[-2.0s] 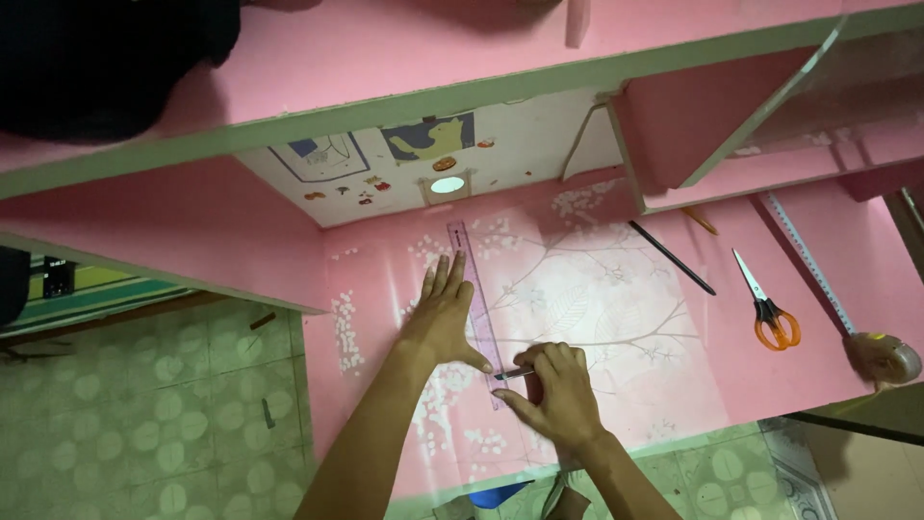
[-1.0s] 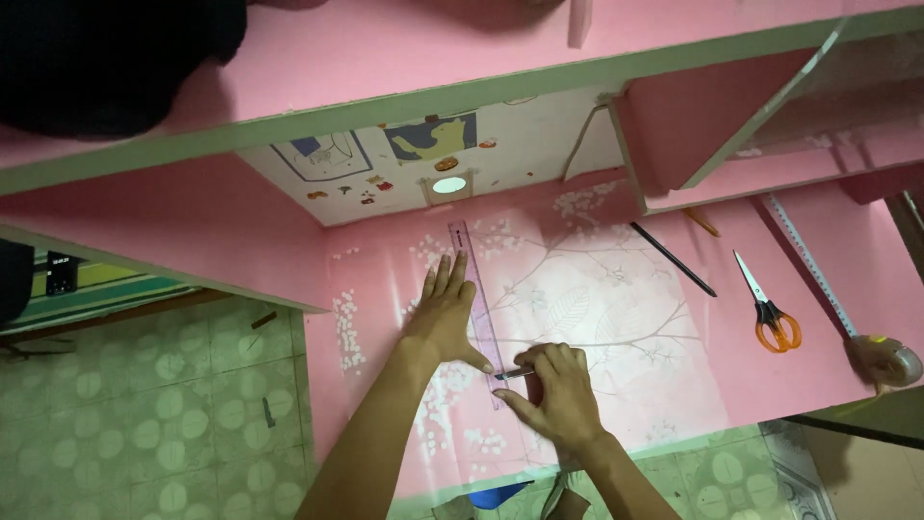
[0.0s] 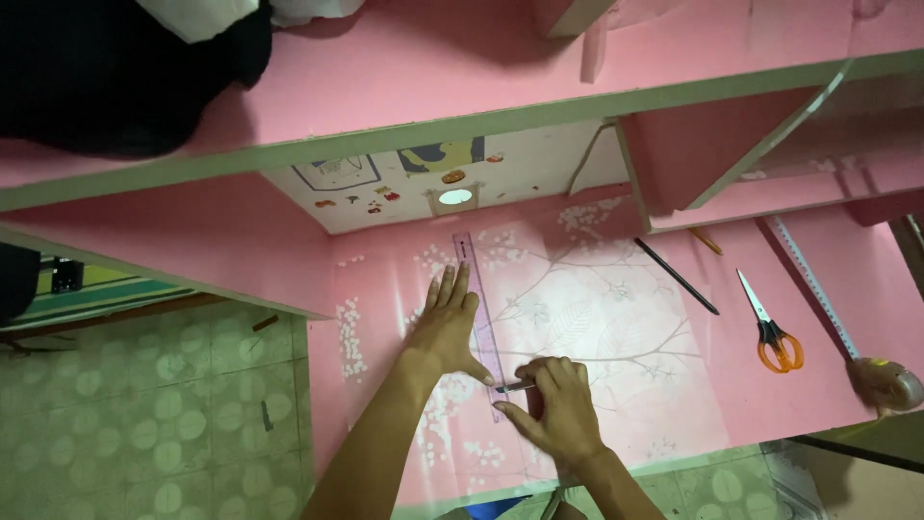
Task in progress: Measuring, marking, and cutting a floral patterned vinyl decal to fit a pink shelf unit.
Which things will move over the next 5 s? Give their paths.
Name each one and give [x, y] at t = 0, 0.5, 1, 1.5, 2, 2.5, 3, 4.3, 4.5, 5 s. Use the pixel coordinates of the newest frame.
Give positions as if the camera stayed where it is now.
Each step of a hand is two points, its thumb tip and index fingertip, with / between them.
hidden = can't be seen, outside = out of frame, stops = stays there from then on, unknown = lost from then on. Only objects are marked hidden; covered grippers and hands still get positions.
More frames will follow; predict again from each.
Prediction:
slim metal craft knife: [515, 386] [515, 385] [515, 385] [515, 386] [516, 386] [516, 387] [514, 387] [484, 247] [477, 245] [476, 244]
left hand: [491, 387]/[473, 303] [490, 386]/[472, 304] [491, 386]/[473, 305] [491, 385]/[473, 304] [492, 386]/[472, 306] [492, 385]/[472, 302] [492, 386]/[473, 301] [477, 325]/[473, 282] stops
right hand: [497, 406]/[520, 376] [497, 406]/[518, 376] [496, 407]/[519, 376] [497, 406]/[519, 377] [498, 407]/[519, 377] [497, 408]/[519, 380] [497, 407]/[518, 378] [486, 283]/[489, 262] [482, 273]/[488, 260] [478, 270]/[487, 262]

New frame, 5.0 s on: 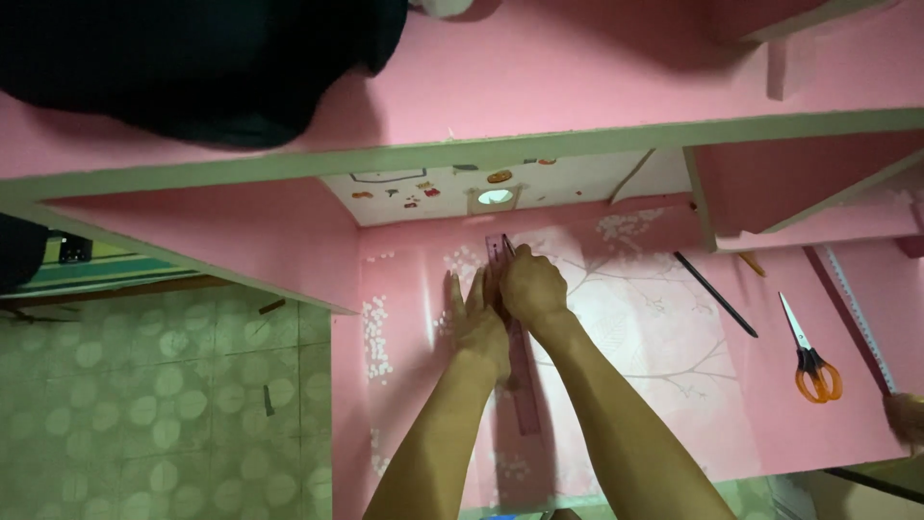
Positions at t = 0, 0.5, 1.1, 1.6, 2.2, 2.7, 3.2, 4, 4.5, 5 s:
slim metal craft knife: [510, 247] [506, 248] [508, 263] [510, 275] [514, 286] [516, 300] [518, 316] [523, 341] [527, 364] [530, 383]
left hand: [515, 333]/[507, 288] [517, 334]/[508, 288] [513, 333]/[510, 278] [478, 340]/[519, 282] [480, 352]/[512, 289] [482, 364]/[505, 307] [482, 356]/[503, 309] [495, 363]/[504, 308] [508, 387]/[506, 306] [520, 402]/[505, 304]
right hand: [511, 274]/[519, 265] [510, 274]/[516, 271] [515, 290]/[519, 285] [520, 310]/[520, 302] [522, 320]/[522, 318] [524, 334]/[524, 329] [526, 356]/[529, 349] [528, 373]/[533, 375] [533, 402]/[536, 398] [545, 426]/[543, 414]

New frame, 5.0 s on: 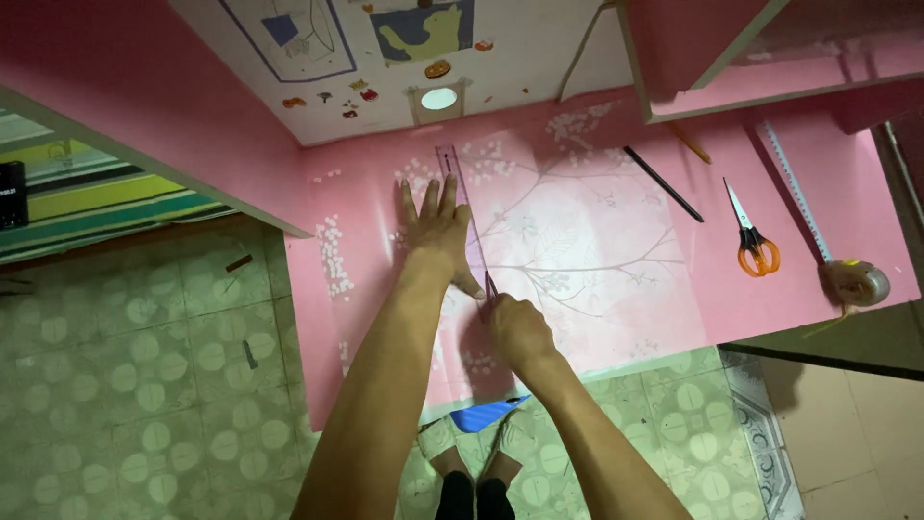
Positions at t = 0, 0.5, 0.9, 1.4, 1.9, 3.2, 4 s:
translucent purple ruler: [471, 241] [471, 242] [472, 240] [472, 241] [471, 240] [485, 314] [486, 310]
slim metal craft knife: [491, 286] [495, 302] [500, 317] [503, 330] stops
left hand: [480, 300]/[459, 211] [481, 299]/[459, 211] [482, 301]/[460, 210] [482, 301]/[461, 213] [482, 302]/[460, 212] [495, 366]/[487, 286] [496, 365]/[487, 285]
right hand: [506, 322]/[506, 314] [502, 342]/[507, 328] [510, 358]/[515, 347] [517, 375]/[517, 363] [519, 377]/[521, 367] [508, 371]/[510, 362] [511, 373]/[514, 364]

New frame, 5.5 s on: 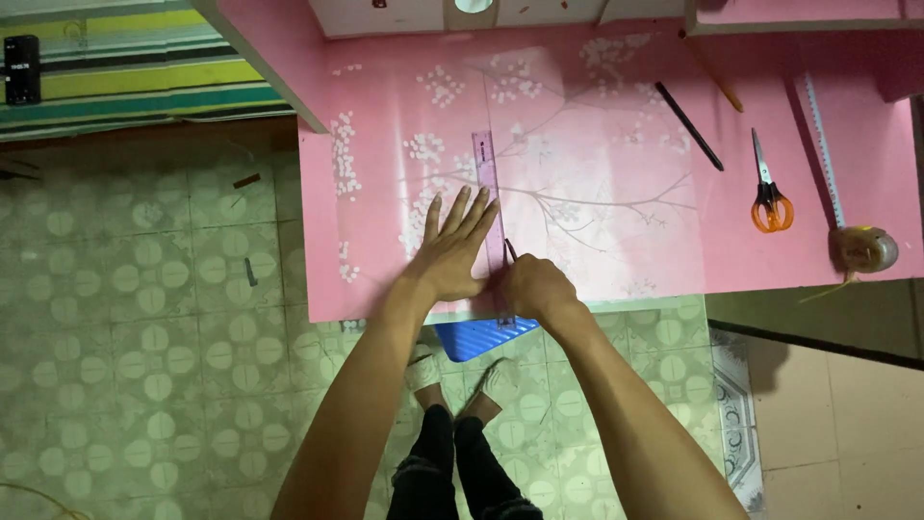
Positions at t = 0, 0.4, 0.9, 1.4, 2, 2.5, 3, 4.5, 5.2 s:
translucent purple ruler: [495, 230] [493, 230] [490, 229] [492, 230] [495, 230] [495, 232] [491, 234] [476, 205] [465, 190]
slim metal craft knife: [511, 253] [511, 252] [511, 257] [514, 278] [517, 304] [521, 320] [566, 394] [595, 295] [726, 289]
left hand: [482, 282]/[495, 204] [482, 284]/[495, 203] [492, 283]/[496, 203] [506, 286]/[496, 203] [507, 287]/[497, 204] [507, 288]/[497, 203] [496, 290]/[496, 207] [481, 309]/[487, 295] [469, 283]/[468, 277]
right hand: [507, 293]/[519, 293] [501, 289]/[519, 291] [509, 296]/[520, 294] [515, 316]/[519, 316] [516, 343]/[525, 344] [519, 359]/[526, 364] [563, 412]/[554, 432] [538, 303]/[538, 312] [686, 287]/[669, 307]

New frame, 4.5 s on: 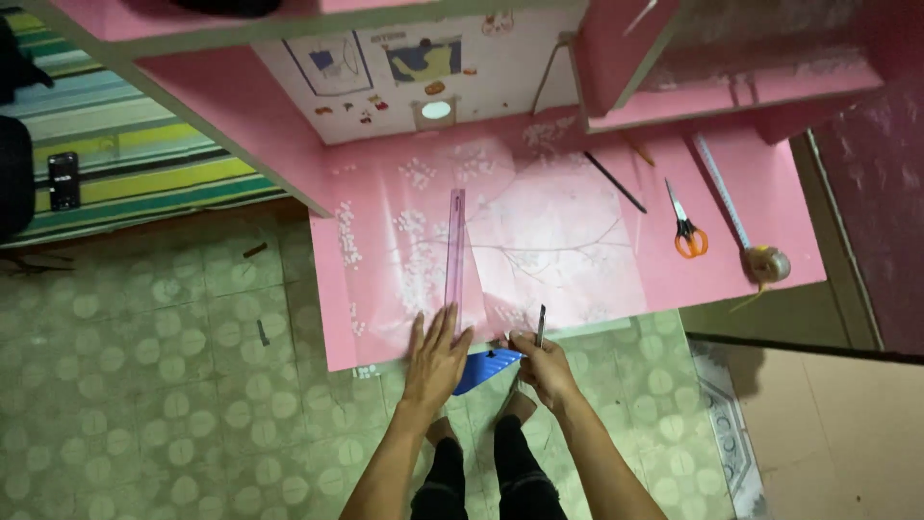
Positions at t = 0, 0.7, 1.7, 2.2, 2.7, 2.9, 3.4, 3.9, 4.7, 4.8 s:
translucent purple ruler: [455, 263] [458, 250] [488, 196] hidden [430, 302] [452, 287] [473, 274] [366, 231] outside outside
slim metal craft knife: [541, 325] [648, 309] [715, 268] stops
wide floral vinyl decal sheet: [553, 234] [556, 234] [547, 228] [673, 150] [815, 252] [790, 239] [609, 231] [612, 226] [713, 196] [759, 173]
narrow floral vinyl decal piece: [404, 253] [412, 259] [425, 258] [299, 231] [362, 198] [433, 229] [430, 230] [460, 278] [465, 251] [426, 223]
left hand: [467, 344]/[471, 332] [455, 325]/[454, 320] [423, 285]/[421, 270] [295, 159]/[271, 123] [200, 94]/[169, 73] [319, 263]/[284, 273] [445, 334]/[453, 308] [378, 338]/[376, 286] [396, 304]/[398, 304] [309, 256]/[313, 242]
right hand: [510, 334]/[512, 342] [628, 310]/[621, 326] [623, 262]/[605, 247] [791, 79]/[816, 16] outside outside [601, 301]/[593, 298] [641, 294]/[627, 291] [766, 169]/[762, 142] [863, 137]/[877, 98]

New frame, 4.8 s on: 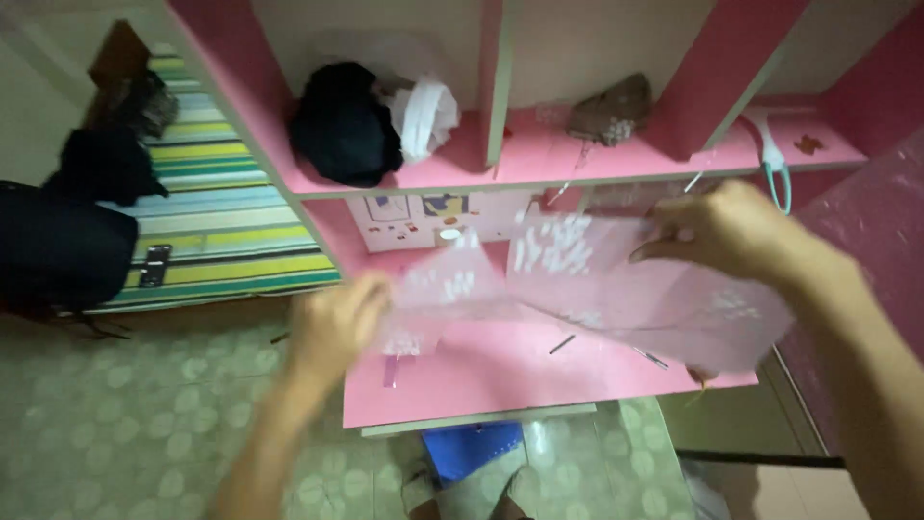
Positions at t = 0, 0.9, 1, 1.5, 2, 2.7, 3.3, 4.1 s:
wide floral vinyl decal sheet: [642, 282] [666, 286] [660, 287] [688, 251] [696, 260] [691, 280] [734, 348] [638, 334]
narrow floral vinyl decal piece: [440, 289] [315, 195] [299, 184] [236, 206] [222, 236] [235, 234] [219, 235] [446, 328]
left hand: [382, 296]/[384, 290] [234, 140]/[228, 134] [209, 136]/[206, 124] [61, 110]/[49, 105] [17, 144]/[1, 145] [43, 150]/[30, 153] [69, 190]/[56, 186] [499, 380]/[492, 365]
right hand: [645, 258]/[647, 241] [735, 193]/[735, 197] [746, 193]/[752, 200] [809, 223]/[814, 246] [837, 255]/[838, 276] [841, 274]/[831, 288] [812, 295]/[803, 299] [688, 354]/[680, 336]

